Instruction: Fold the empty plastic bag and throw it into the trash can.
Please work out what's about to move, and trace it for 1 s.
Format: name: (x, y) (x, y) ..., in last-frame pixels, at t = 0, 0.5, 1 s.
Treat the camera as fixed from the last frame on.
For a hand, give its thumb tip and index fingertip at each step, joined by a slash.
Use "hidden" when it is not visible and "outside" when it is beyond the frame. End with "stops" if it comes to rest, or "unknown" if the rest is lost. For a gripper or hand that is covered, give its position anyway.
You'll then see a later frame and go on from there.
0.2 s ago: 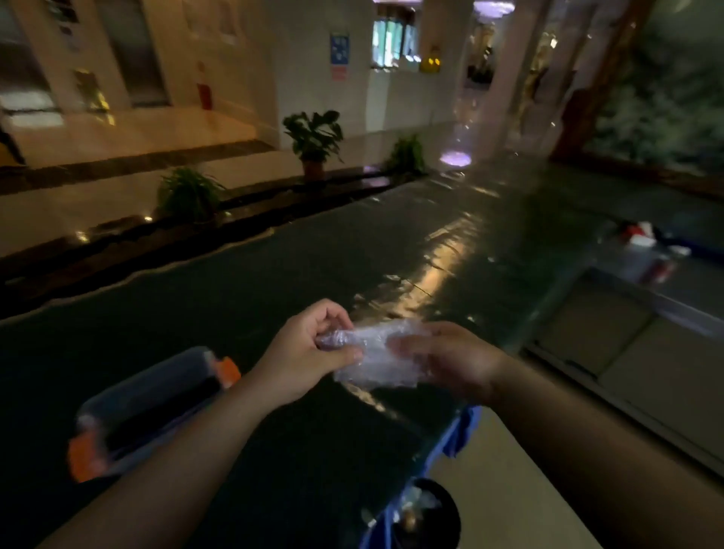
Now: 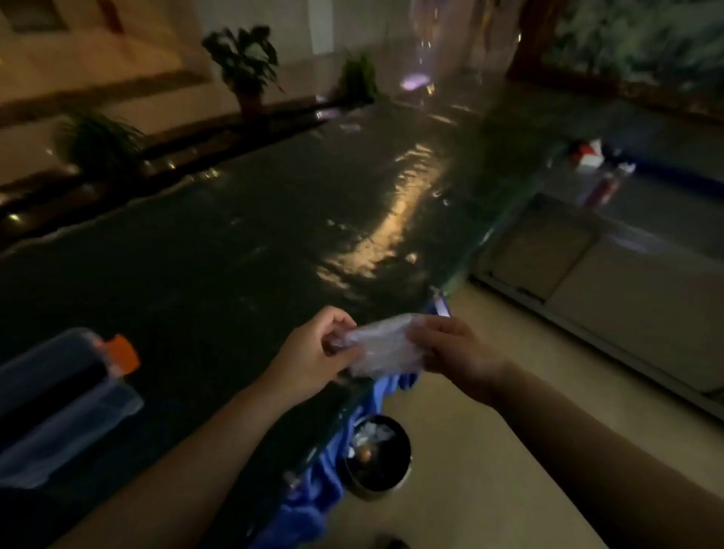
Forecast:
clear plastic bag: (384, 345) (431, 411) (392, 437)
left hand: (363, 352)/(357, 328) (409, 453)/(395, 433) (389, 470)/(381, 450)
right hand: (408, 334)/(393, 335) (440, 412)/(432, 404) (386, 454)/(384, 450)

